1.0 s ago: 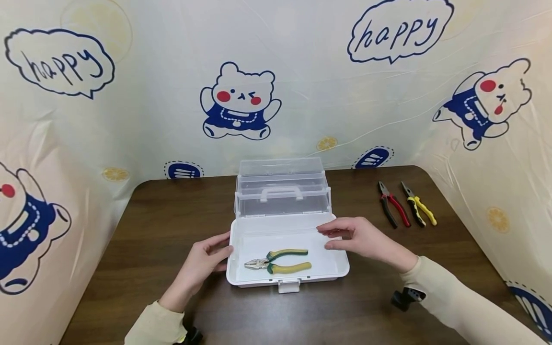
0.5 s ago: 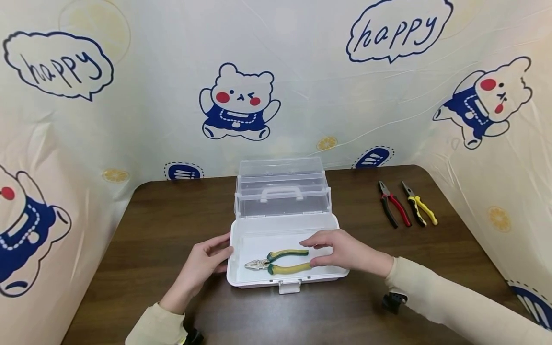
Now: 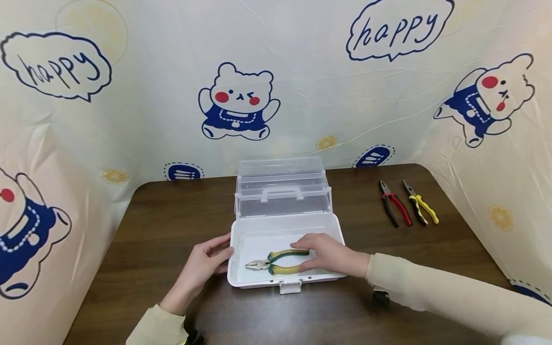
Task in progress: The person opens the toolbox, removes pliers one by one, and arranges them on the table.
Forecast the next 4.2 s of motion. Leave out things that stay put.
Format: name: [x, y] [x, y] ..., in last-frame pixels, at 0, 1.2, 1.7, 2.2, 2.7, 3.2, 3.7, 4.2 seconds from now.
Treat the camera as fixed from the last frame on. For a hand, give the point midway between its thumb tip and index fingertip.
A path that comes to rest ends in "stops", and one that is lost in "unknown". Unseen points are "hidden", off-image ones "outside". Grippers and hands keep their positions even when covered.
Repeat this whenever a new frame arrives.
green and yellow handled pliers: [277, 262] [279, 263] [288, 257] [308, 247] [340, 235] [363, 222] [366, 209] [365, 200]
right hand: [286, 259] [284, 261] [294, 260] [315, 251] [346, 241] [365, 232] [366, 220] [362, 208]

